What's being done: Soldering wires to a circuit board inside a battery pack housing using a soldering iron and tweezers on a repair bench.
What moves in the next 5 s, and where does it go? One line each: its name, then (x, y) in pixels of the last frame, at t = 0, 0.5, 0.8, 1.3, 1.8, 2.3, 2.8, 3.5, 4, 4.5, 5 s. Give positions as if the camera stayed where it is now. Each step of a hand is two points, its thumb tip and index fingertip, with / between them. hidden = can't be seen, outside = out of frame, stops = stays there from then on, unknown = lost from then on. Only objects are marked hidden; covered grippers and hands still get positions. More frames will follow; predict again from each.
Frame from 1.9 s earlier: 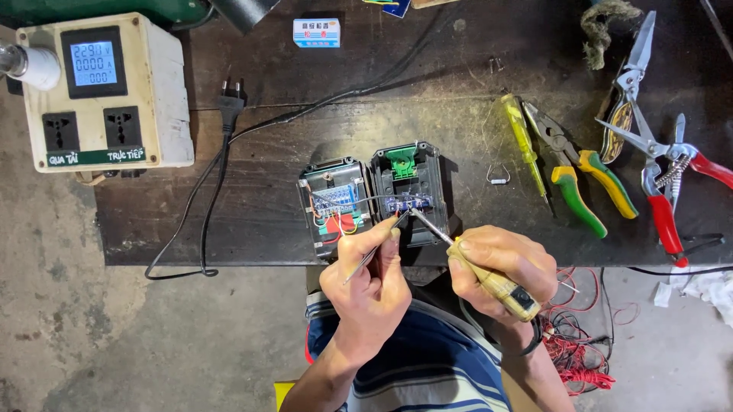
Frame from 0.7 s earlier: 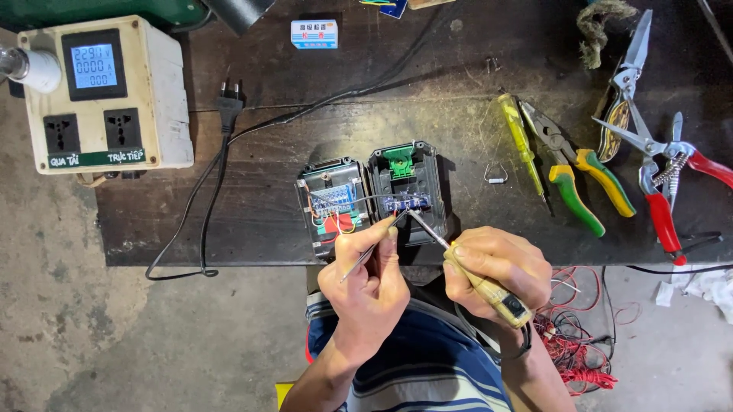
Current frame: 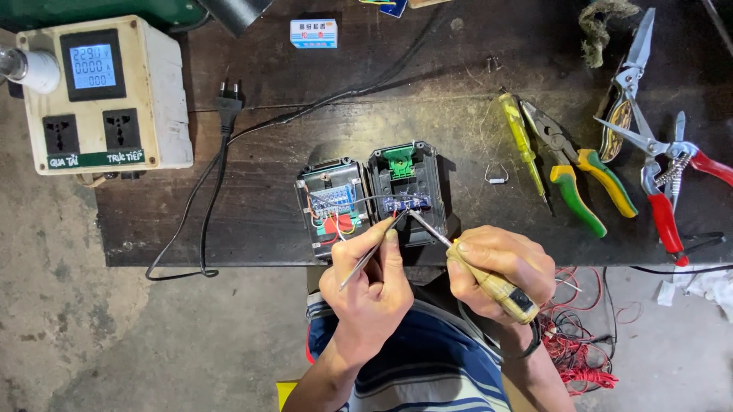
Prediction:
soldering iron with yellowed handle: (488, 278) (488, 277) (490, 277) (491, 277) (498, 284) (513, 287) (515, 300) (505, 287) (512, 291) (507, 288) (495, 287)
metal tweezers: (369, 255) (366, 249) (364, 251) (341, 258) (303, 207) (503, 52) (483, 39) stops
metal tweezers: (677, 161) (677, 161) (677, 161) (677, 161) (677, 161) (677, 161) (677, 161) (657, 127) (636, 92) (531, 166) (386, 267)
left hand: (391, 235)/(382, 227) (390, 231)/(391, 230) (389, 234)/(389, 225) (388, 232)/(392, 232) (448, 208)/(444, 186) (573, 104)/(597, 123) (657, 119)/(668, 137) (724, 55)/(724, 75) (621, 45)/(628, 49) (592, 66)/(631, 59) (393, 268)/(407, 237)
right hand: (449, 253)/(463, 255) (449, 254)/(463, 253) (451, 253)/(464, 254) (453, 250)/(466, 254) (469, 252)/(480, 259) (485, 265)/(502, 270) (511, 285)/(521, 294) (482, 266)/(503, 273) (485, 264)/(496, 274) (471, 268)/(488, 272) (454, 257)/(467, 263)

